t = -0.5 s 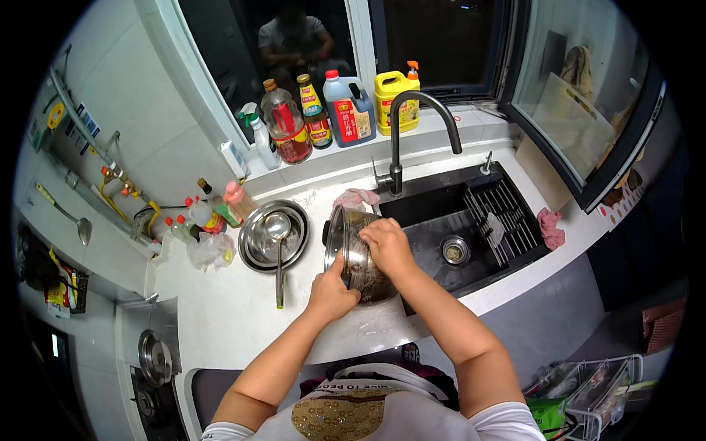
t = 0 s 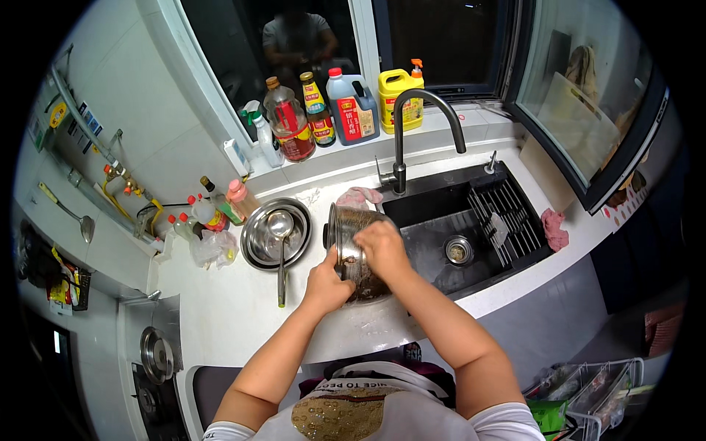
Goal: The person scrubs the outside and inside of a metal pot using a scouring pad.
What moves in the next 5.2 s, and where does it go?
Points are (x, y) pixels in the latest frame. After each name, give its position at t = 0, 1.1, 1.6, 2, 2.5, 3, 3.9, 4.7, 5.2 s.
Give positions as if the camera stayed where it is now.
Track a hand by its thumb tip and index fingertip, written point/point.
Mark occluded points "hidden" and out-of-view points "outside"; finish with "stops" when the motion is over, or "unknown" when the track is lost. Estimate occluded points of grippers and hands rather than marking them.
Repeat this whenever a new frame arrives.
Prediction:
stained steel pot with black handles: (359, 254) (365, 238) (374, 244) (367, 251) (362, 255) (359, 258) (357, 255) stops
small scouring pad: (359, 241) (394, 264) (367, 263) (384, 240) (368, 244) (350, 261) (360, 259) (362, 249) (339, 260)
left hand: (346, 284)/(332, 250) (373, 270)/(346, 238) (357, 257)/(353, 251) (350, 271)/(348, 261) (345, 284)/(343, 270) (345, 286)/(340, 281) (349, 276)/(342, 278) (345, 283)/(336, 286) (346, 281)/(338, 284)
right hand: (360, 242)/(356, 240) (399, 260)/(398, 256) (378, 259)/(375, 254) (382, 249)/(377, 245) (369, 246)/(368, 241) (355, 257)/(351, 253) (361, 262)/(358, 257) (359, 247)/(354, 243) (345, 255)/(340, 251)

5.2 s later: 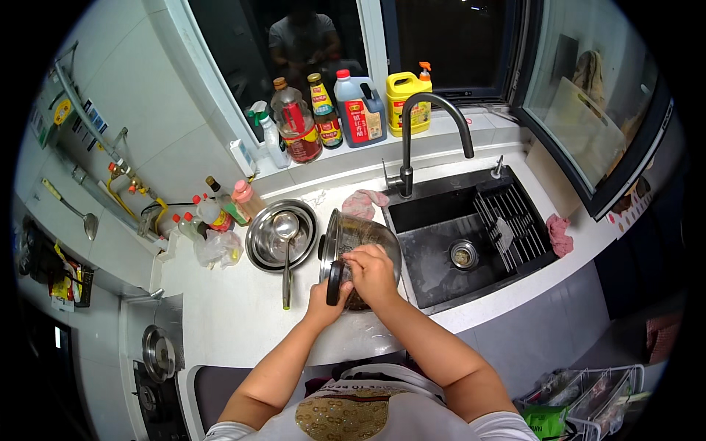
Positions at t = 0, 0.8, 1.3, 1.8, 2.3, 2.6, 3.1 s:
left hand: (353, 284)/(344, 287) (352, 283)/(345, 289) (354, 284)/(344, 290) (353, 287)/(342, 294) (350, 292)/(341, 295) (353, 288)/(338, 300) (350, 293)/(345, 294)

